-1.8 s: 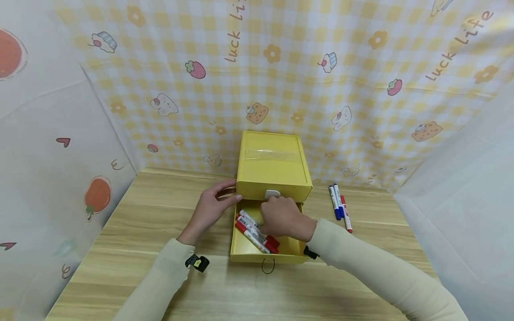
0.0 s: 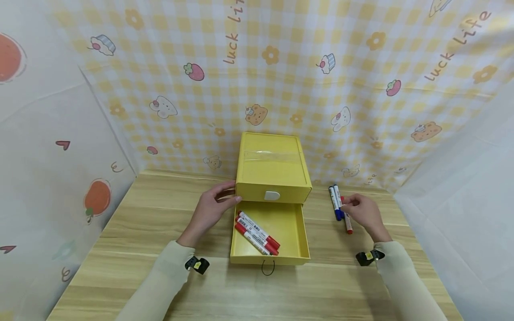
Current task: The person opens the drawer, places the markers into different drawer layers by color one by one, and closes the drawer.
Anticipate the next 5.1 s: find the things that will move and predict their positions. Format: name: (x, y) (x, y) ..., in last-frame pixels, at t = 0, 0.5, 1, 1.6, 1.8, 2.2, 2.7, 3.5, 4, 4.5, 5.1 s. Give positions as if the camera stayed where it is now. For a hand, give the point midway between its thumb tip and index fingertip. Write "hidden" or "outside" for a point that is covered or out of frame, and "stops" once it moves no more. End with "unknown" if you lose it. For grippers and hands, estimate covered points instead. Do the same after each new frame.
red-capped white marker: (346, 215) (346, 215) (347, 215) (351, 212) (352, 209) (352, 205) (348, 201) (343, 198) (338, 197) (319, 201) (287, 208)
right hand: (342, 208) (347, 218) (347, 222) (350, 220) (352, 216) (354, 213) (352, 209) (347, 207) (343, 207) (327, 211) (296, 215)

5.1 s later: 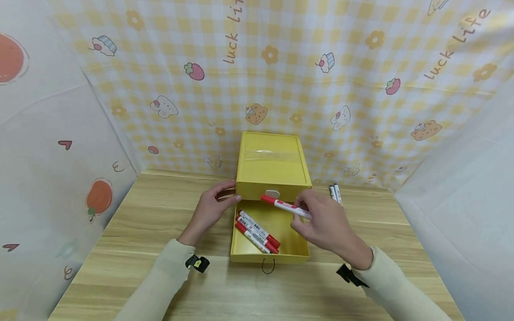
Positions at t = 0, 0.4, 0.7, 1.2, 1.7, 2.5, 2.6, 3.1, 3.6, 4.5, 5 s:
red-capped white marker: (288, 207) (279, 206) (277, 212) (271, 213) (260, 215) (259, 221) (258, 221) (262, 214) stops
right hand: (296, 214) (287, 211) (279, 216) (273, 218) (273, 226) (275, 230) (274, 230) (279, 234) (270, 272) (265, 275) (264, 264)

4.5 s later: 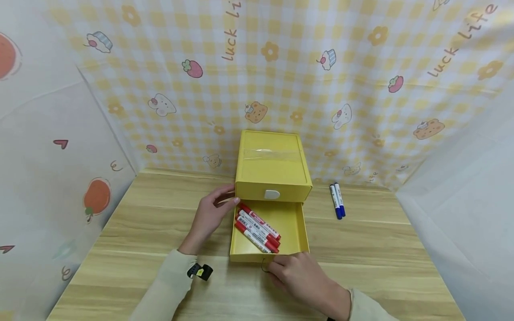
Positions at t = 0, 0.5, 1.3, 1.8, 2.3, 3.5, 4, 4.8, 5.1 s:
yellow drawer with black loop handle: (269, 232) (268, 226) (269, 216) (269, 210) stops
yellow drawer with white handle: hidden hidden hidden (261, 221) (261, 221) (264, 220) (265, 220) (265, 233) (264, 238)
right hand: (264, 276) (264, 265) (264, 240) (263, 227) (264, 221) (270, 224) (269, 225) (268, 250) (269, 263)

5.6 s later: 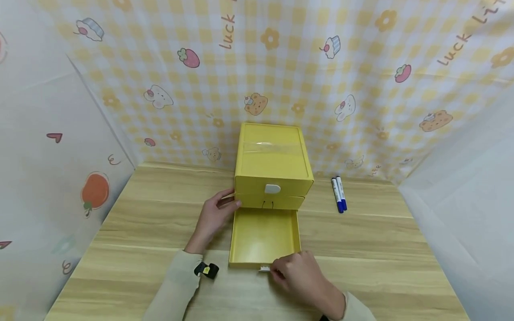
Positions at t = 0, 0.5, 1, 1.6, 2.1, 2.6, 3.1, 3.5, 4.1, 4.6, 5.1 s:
right hand: (270, 274) (272, 286) (277, 258) (304, 189) (298, 189) (298, 193) (299, 194) (303, 196) (337, 194) (340, 204) (340, 205)

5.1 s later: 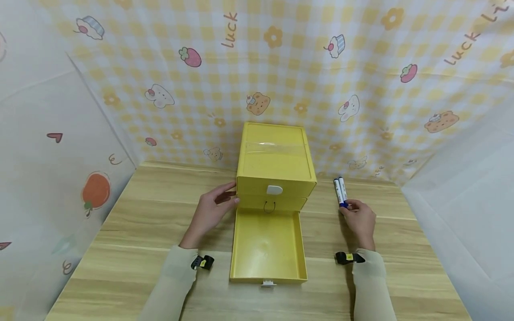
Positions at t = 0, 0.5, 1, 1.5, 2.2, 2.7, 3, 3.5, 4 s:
blue-capped white marker: (339, 196) (340, 196) (335, 197) (329, 199) (326, 201) (327, 198) (329, 198) (335, 195) (339, 193)
right hand: (343, 206) (343, 208) (341, 211) (336, 214) (334, 211) (336, 207) (337, 205) (342, 202) (348, 201)

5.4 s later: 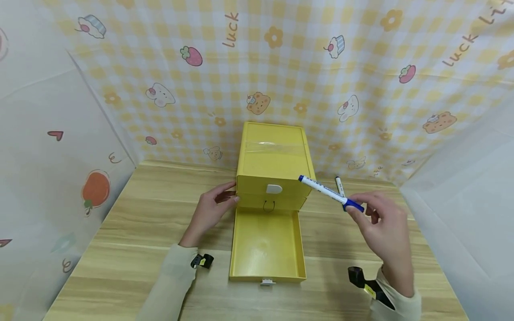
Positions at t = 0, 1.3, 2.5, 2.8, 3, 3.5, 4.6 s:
blue-capped white marker: (332, 193) (280, 213) (269, 224) (267, 228) (267, 229) (264, 234) (253, 246)
right hand: (346, 205) (293, 220) (279, 228) (277, 231) (276, 232) (274, 242) (262, 259)

